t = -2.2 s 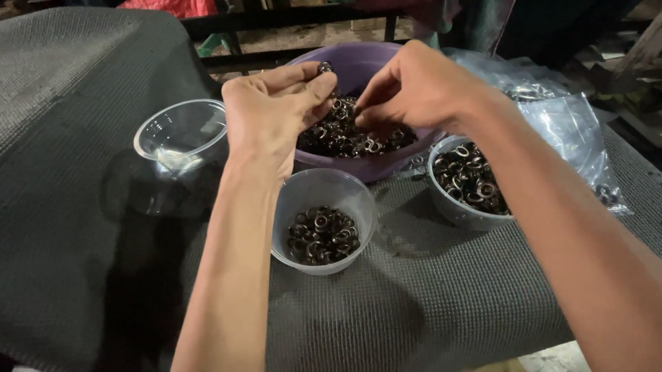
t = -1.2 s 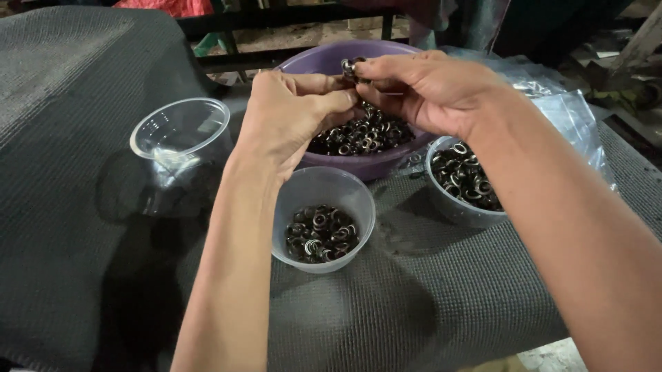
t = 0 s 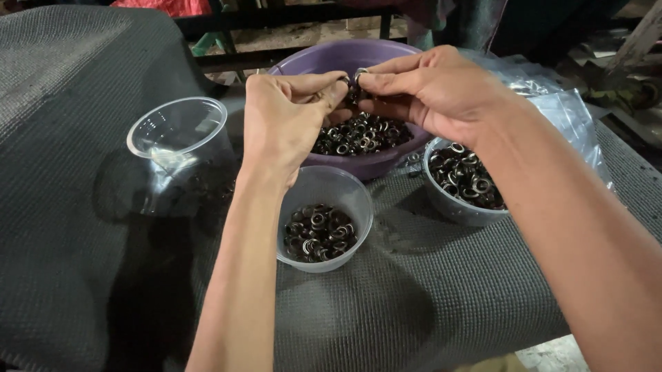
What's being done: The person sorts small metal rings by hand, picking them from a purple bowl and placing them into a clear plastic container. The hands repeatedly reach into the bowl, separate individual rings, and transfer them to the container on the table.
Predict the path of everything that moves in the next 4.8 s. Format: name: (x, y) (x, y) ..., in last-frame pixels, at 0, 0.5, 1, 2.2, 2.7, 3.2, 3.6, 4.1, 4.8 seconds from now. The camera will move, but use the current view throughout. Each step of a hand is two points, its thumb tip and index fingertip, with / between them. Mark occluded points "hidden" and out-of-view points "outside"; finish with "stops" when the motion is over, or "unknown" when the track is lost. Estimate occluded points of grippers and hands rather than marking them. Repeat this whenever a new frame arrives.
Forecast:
small dark metal ring: (344, 81) (342, 82) hidden hidden hidden hidden hidden (326, 77) (343, 69)
small dark metal ring: (361, 75) (359, 83) (358, 84) (351, 85) hidden hidden hidden (345, 74) (353, 68)
left hand: (351, 84)/(349, 73) (355, 91)/(347, 72) (352, 95)/(354, 85) (356, 93)/(354, 83) (337, 112)/(346, 110) (311, 116)/(321, 113) (327, 98)/(332, 86) (341, 82)/(328, 57) (352, 80)/(344, 59)
right hand: (363, 84)/(357, 77) (364, 91)/(352, 86) (366, 88)/(364, 89) (356, 87)/(358, 84) (342, 46)/(345, 41) (179, 108)/(180, 109) (345, 59)/(338, 69) (344, 85)/(349, 64) (351, 78)/(349, 64)

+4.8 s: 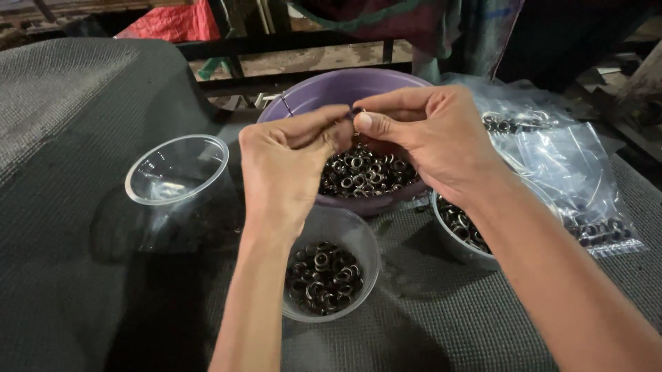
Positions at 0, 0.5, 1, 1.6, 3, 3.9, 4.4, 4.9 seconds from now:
small dark metal ring: (349, 115) (343, 122) (338, 129) hidden hidden hidden hidden hidden
small dark metal ring: (359, 113) (344, 121) (352, 123) hidden hidden hidden hidden hidden
left hand: (358, 127)/(349, 104) (344, 132)/(346, 112) (344, 140)/(346, 108) (346, 135)/(355, 119) (267, 118)/(244, 94) (277, 132)/(274, 117) (297, 138)/(312, 149) (371, 129)/(359, 108)
right hand: (357, 123)/(355, 107) (341, 132)/(342, 116) (351, 130)/(347, 130) (352, 129)/(349, 134) (351, 127)/(354, 138) (339, 197)/(331, 192) (336, 172)/(332, 171) (371, 100)/(365, 103)

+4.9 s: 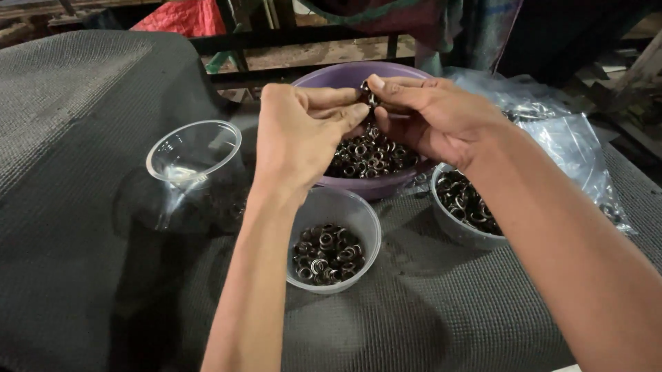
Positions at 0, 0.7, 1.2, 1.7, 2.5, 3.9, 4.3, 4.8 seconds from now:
small dark metal ring: (367, 89) (362, 94) (370, 88) (369, 88) (368, 91) (352, 100) (353, 104) hidden
left hand: (372, 111)/(361, 93) (363, 105)/(361, 91) (354, 113)/(344, 96) (371, 123)/(361, 96) (354, 109)/(354, 100) (353, 106)/(350, 97) (348, 101)/(348, 91) (306, 127)/(311, 126)
right hand: (373, 87)/(367, 89) (367, 104)/(358, 94) (371, 96)/(365, 90) (369, 95)/(365, 87) (366, 100)/(362, 93) (352, 120)/(346, 100) (359, 107)/(361, 106) (314, 85)/(311, 91)

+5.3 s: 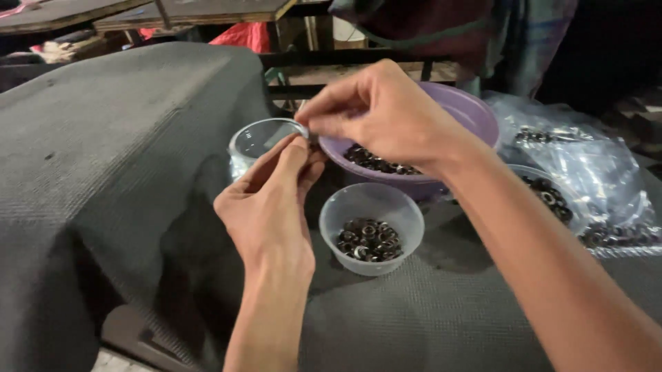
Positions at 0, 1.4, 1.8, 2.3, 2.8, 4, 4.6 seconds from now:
small dark metal ring: hidden (380, 122) (400, 123) (401, 121) (402, 121) hidden hidden
left hand: (301, 138)/(301, 134) (382, 128)/(378, 114) (402, 129)/(397, 116) (400, 127)/(402, 119) (401, 124)/(399, 119) (381, 151)/(379, 154) (380, 210)/(384, 223)
right hand: (307, 130)/(293, 126) (381, 131)/(382, 126) (404, 130)/(396, 122) (409, 132)/(398, 120) (410, 129)/(400, 124) (294, 120)/(297, 125) (434, 130)/(424, 128)

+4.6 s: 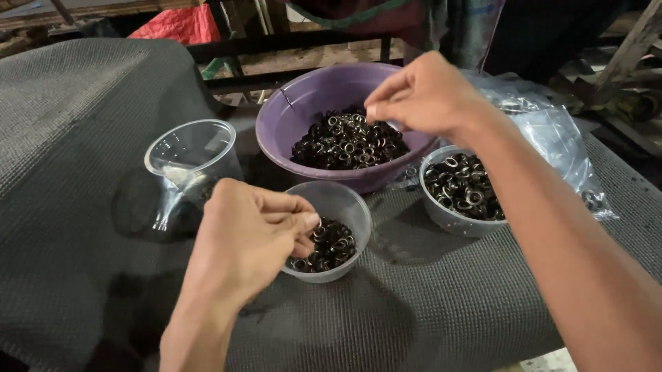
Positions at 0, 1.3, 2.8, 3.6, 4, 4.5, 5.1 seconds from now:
small dark metal ring: hidden (363, 103) (356, 95) (356, 100) (351, 110) (358, 111) (351, 109)
left hand: (316, 216)/(322, 231) (363, 105)/(359, 98) (351, 105)/(346, 89) (333, 140)/(331, 144) (334, 118)/(333, 107) (335, 112)/(335, 104) (349, 110)/(344, 101)
right hand: (372, 117)/(363, 116) (365, 111)/(358, 102) (365, 98)/(359, 84) (363, 109)/(355, 88) (351, 120)/(349, 96) (360, 119)/(352, 96) (355, 116)/(357, 90)

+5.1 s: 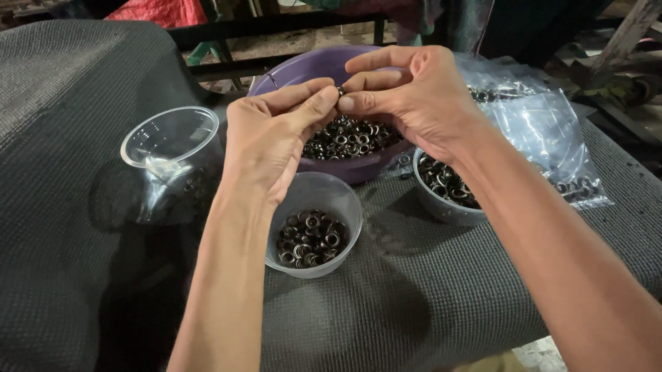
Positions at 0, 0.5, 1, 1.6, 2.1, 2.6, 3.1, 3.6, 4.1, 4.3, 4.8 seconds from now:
left hand: (338, 94)/(333, 84) (335, 100)/(332, 84) (336, 99)/(333, 91) (334, 102)/(328, 87) (336, 122)/(325, 128) (308, 107)/(307, 122) (318, 116)/(294, 90) (319, 145)/(333, 136) (313, 126)/(330, 117) (328, 114)/(333, 104) (310, 134)/(316, 116)
right hand: (344, 101)/(346, 72) (333, 112)/(338, 76) (335, 109)/(338, 82) (337, 104)/(334, 75) (339, 100)/(341, 86) (321, 137)/(324, 125) (313, 127)/(304, 119) (331, 150)/(332, 134) (355, 126)/(347, 118) (348, 123)/(341, 115) (345, 147)/(352, 142)

